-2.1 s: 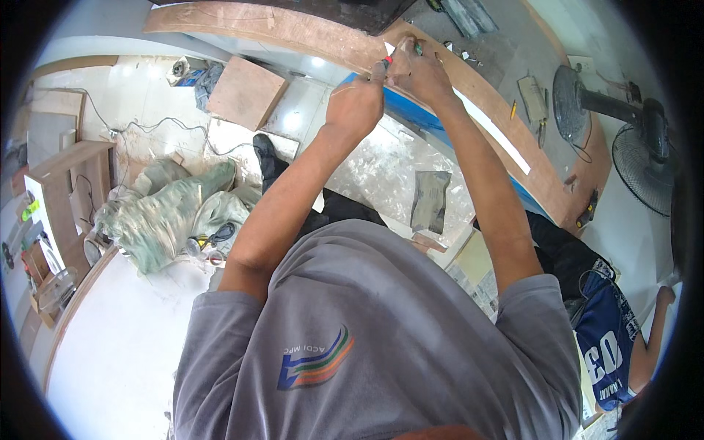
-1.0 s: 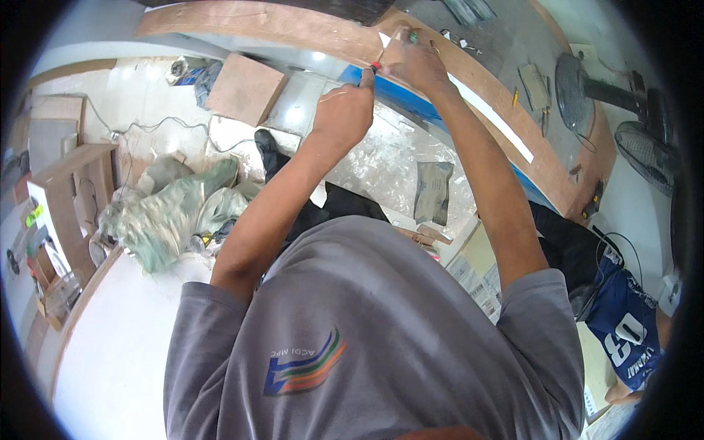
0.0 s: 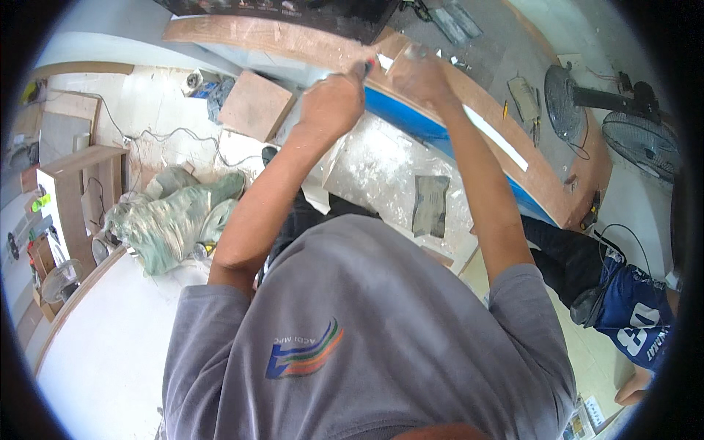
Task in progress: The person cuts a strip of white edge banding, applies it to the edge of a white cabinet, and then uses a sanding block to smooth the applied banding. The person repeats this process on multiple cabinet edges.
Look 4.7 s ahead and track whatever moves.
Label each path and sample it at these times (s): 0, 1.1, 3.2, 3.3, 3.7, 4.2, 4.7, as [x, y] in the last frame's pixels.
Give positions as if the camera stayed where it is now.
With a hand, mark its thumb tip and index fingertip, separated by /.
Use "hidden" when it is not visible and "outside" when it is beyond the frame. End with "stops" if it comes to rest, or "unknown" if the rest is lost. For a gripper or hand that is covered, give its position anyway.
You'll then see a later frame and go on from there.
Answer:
white edge banding strip: [469, 113] [491, 130] [178, 70] [177, 61] outside hidden hidden
red utility knife: [366, 67] [412, 58] [373, 61] stops
left hand: [356, 85]/[356, 64] [408, 68]/[408, 52] [189, 159]/[194, 168] [189, 160]/[194, 170] [156, 121]/[168, 128] unknown
right hand: [400, 93]/[397, 58] [483, 115]/[487, 102] unknown

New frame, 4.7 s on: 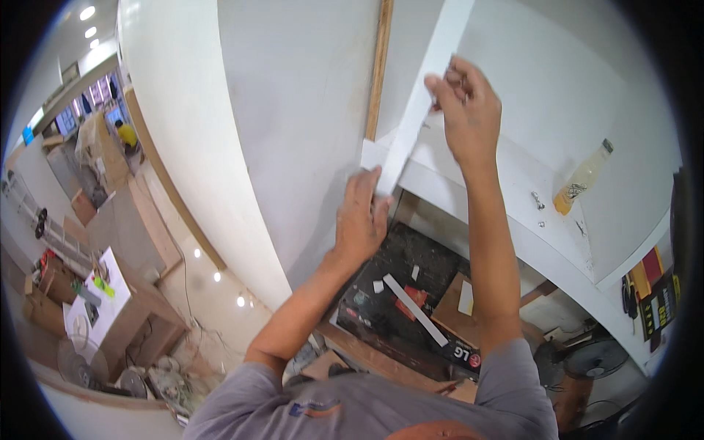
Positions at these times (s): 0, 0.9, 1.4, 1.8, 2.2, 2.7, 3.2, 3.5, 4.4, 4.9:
white edge banding strip: [427, 82] [387, 53] [395, 8] [398, 10] [399, 13] [399, 9] [401, 7] [414, 3] [399, 7] [397, 6]
left hand: [386, 199]/[379, 172] [385, 188]/[377, 151] stops
right hand: [429, 79]/[442, 63] [388, 40]/[407, 10] outside outside outside unknown

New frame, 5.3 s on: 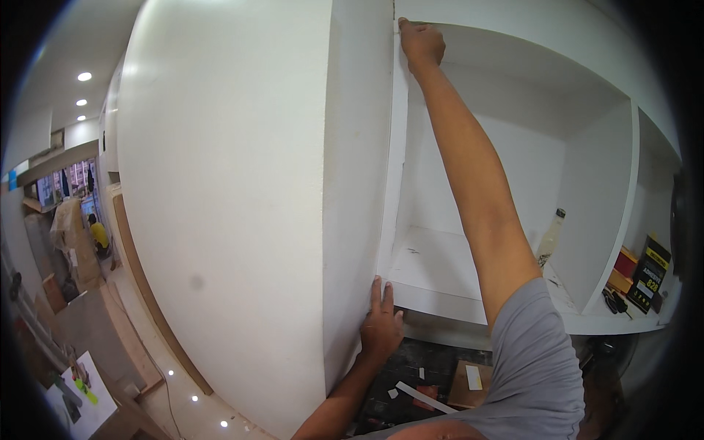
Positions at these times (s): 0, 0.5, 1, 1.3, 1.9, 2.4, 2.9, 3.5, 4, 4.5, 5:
white edge banding strip: [396, 156] [396, 157] [396, 161] [399, 159] [400, 162] [396, 162] [392, 161] [388, 165] [459, 165] [480, 194] [492, 294]
left hand: [399, 313]/[386, 284] [400, 315]/[386, 284] [400, 315]/[387, 285] [400, 315]/[387, 285] [401, 315]/[388, 285] [400, 315]/[387, 286] [396, 316]/[384, 287] [390, 316]/[379, 285] [387, 317]/[379, 286] stops
right hand: [398, 25]/[411, 33] [399, 20]/[409, 27] [396, 47]/[413, 42] [402, 74]/[413, 66] [403, 72]/[415, 67] [398, 78]/[413, 64] [391, 84]/[407, 67] [392, 82]/[406, 71] [471, 74]/[476, 69] [470, 113]/[472, 104] [479, 251]/[476, 233]

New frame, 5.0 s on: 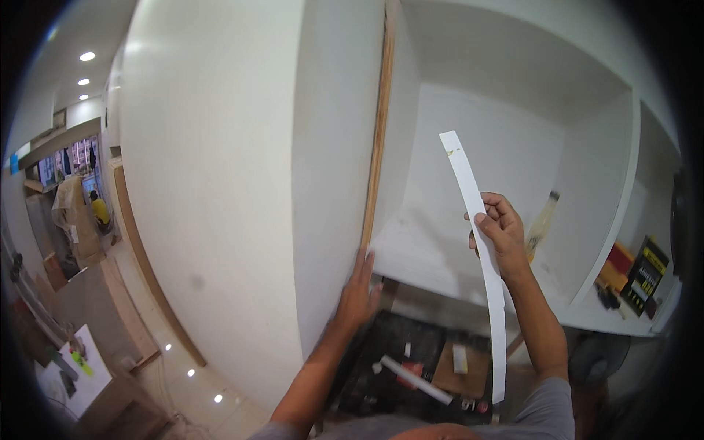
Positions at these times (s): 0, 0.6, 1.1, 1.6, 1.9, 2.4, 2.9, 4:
white edge banding strip: [489, 262] [419, 344] [393, 363] [376, 371] [377, 367] [434, 334] [464, 353] hidden
left hand: [377, 284]/[370, 251] [395, 296]/[396, 278] [372, 326]/[373, 315] [344, 357]/[343, 333] [332, 370]/[330, 347] [387, 347]/[383, 340] [363, 380]/[376, 372] [350, 348]/[345, 340]
right hand: [477, 215]/[475, 197] [418, 345]/[415, 333] [388, 356]/[384, 348] [367, 362]/[362, 357] [371, 357]/[366, 353] [429, 313]/[417, 304] [464, 349]/[461, 337] outside

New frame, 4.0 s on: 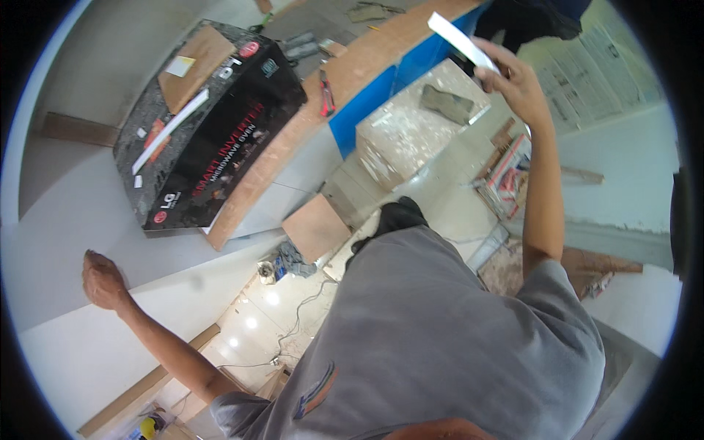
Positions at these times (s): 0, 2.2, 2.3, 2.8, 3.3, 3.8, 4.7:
white edge banding strip: [489, 68] [324, 29] [314, 29] outside [435, 19] [411, 8] [406, 40]
small wooden block with green label: hidden [350, 25] [350, 25] [350, 25] [359, 28] [429, 10] [419, 22]
gray sandpaper sheet: [299, 46] [299, 46] [299, 46] outside [390, 6] [414, 29] [380, 40]
worn gray sanding block: [367, 13] [402, 193] [401, 197] [319, 97] [300, 83] stops
left hand: [93, 253]/[89, 254] [392, 189]/[393, 193] [391, 194]/[392, 197] [325, 93]/[309, 92] [352, 52]/[340, 42] [391, 31]/[387, 36] [365, 53]/[367, 59]
right hand: [477, 71]/[473, 44] [322, 39]/[320, 29] [311, 38]/[310, 28] outside [407, 6]/[404, 1] [405, 19]/[398, 17] [384, 46]/[375, 42]

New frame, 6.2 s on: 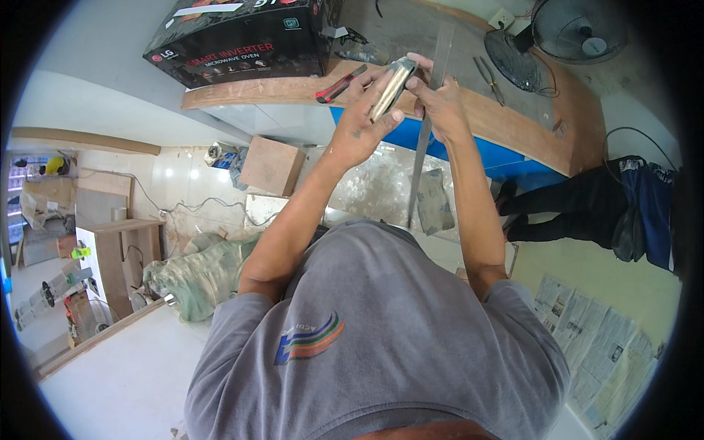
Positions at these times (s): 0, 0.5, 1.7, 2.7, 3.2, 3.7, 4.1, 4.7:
small wooden block with green label: [389, 92] [386, 77] [397, 74] [414, 66] [429, 68] [425, 83] [422, 97] [427, 94]
gray sandpaper sheet: [396, 86] [415, 82] [419, 76] [422, 77] [415, 53] [408, 70] [404, 83] [427, 94]
left hand: [394, 108]/[389, 73] [406, 90]/[392, 68] [404, 93]/[401, 69] [407, 90]/[403, 67] [410, 91]/[417, 69] [419, 114]/[415, 81] [409, 97]/[393, 72] [417, 113]/[408, 94]
right hand: [403, 78]/[407, 63] [433, 73]/[403, 75] [431, 74]/[408, 75] [440, 75]/[415, 72] [435, 74]/[420, 71] [427, 79]/[419, 83] [432, 87]/[423, 92] [428, 92]/[420, 95]

